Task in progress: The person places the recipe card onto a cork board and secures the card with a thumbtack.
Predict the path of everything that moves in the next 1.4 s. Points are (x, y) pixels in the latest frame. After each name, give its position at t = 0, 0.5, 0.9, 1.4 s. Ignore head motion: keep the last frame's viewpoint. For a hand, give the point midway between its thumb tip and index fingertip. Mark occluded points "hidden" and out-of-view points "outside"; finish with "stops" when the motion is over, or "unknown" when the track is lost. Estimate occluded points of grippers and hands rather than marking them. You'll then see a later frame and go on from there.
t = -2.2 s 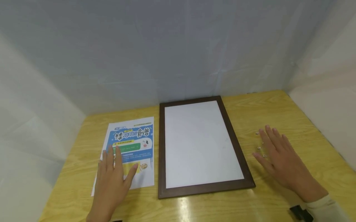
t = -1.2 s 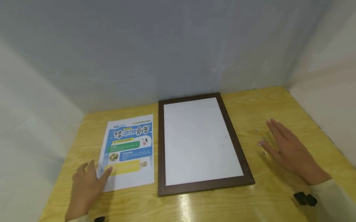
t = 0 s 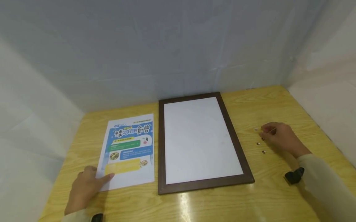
left hand: (102, 171) (102, 172) (99, 170) (96, 165)

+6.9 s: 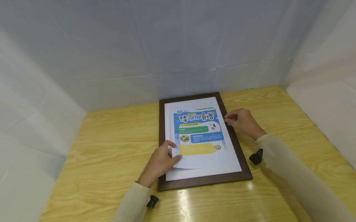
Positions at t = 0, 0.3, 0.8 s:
metal thumbtack: (225, 119) (219, 118) (207, 116)
right hand: (219, 119) (213, 118) (202, 116)

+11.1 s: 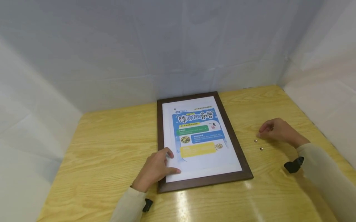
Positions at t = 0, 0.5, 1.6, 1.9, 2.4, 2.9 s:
metal thumbtack: (260, 136) (261, 136) (251, 127) (243, 121) (232, 118) (224, 115)
right hand: (250, 133) (253, 137) (244, 126) (236, 121) (227, 118) (220, 116)

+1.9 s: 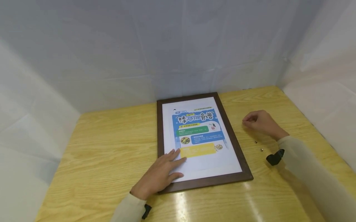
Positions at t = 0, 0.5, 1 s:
metal thumbtack: (243, 122) (232, 119) (224, 116)
right hand: (236, 122) (226, 119) (220, 116)

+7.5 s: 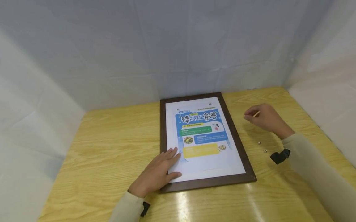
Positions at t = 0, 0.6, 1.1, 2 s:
metal thumbtack: (259, 143) (259, 143) (259, 143) (255, 137)
right hand: (237, 116) (252, 142) (251, 143) (247, 137)

